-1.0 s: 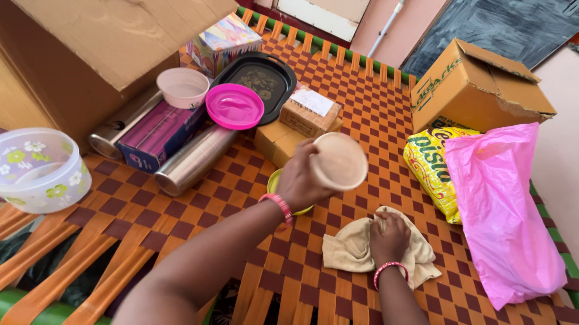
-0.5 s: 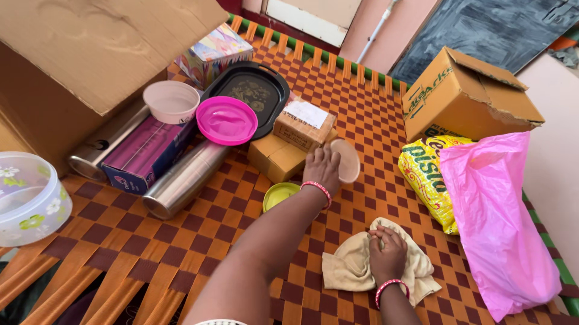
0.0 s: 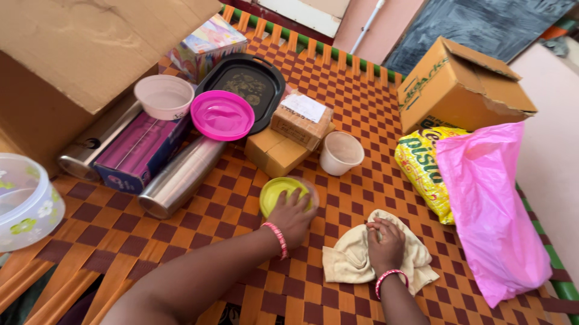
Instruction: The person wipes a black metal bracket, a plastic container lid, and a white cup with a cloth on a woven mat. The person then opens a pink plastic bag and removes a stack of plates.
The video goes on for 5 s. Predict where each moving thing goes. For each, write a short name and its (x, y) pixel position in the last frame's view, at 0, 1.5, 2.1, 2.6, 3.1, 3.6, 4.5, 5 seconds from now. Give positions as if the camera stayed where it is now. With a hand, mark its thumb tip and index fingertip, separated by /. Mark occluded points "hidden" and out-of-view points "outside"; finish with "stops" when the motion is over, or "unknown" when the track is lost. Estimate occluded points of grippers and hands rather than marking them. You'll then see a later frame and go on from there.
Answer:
pink plastic bag: (490, 212) (490, 212) (487, 209) (466, 217) (483, 211) (501, 187) (433, 222) (426, 247)
stack of blue-rimmed plates with white platter: hidden hidden hidden hidden hidden hidden (340, 219) (345, 230)
left hand: (305, 224)/(317, 204) (328, 242)/(331, 233) (328, 241)/(331, 233) (325, 239)/(328, 232) (325, 241)/(329, 233) (326, 237)/(327, 227) (315, 218)/(327, 214) (317, 225)/(319, 214)
right hand: (371, 230)/(369, 228) (402, 208)/(408, 200) (434, 222)/(451, 205) (433, 240)/(438, 232) (460, 201)/(459, 202) outside (518, 149)/(512, 136) (540, 243)/(531, 236)

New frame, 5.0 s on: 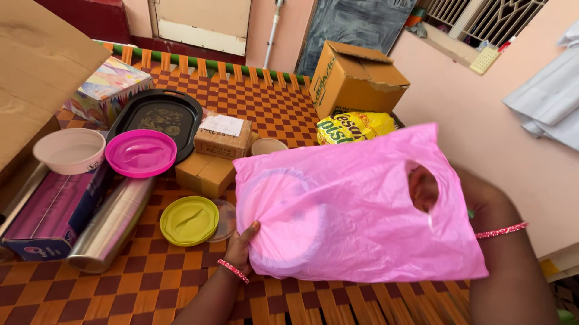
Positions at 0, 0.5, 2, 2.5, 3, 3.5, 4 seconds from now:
pink plastic bag: (357, 212) (339, 235) (271, 55) (408, 177) (407, 196) stops
stack of blue-rimmed plates with white platter: (282, 219) (298, 234) (330, 220) (302, 227) (315, 220) (309, 217) (305, 212)
left hand: (258, 223)/(261, 214) (272, 229)/(260, 222) (267, 46)/(269, 28) (442, 242)/(448, 237) (324, 209)/(329, 197) (270, 232)/(268, 224) (279, 234)/(264, 218)
right hand: (420, 179)/(413, 176) (372, 224)/(363, 220) (383, 215)/(379, 216) (364, 227)/(367, 225) (367, 216)/(363, 216) (364, 216)/(362, 214) (325, 260)/(325, 218)

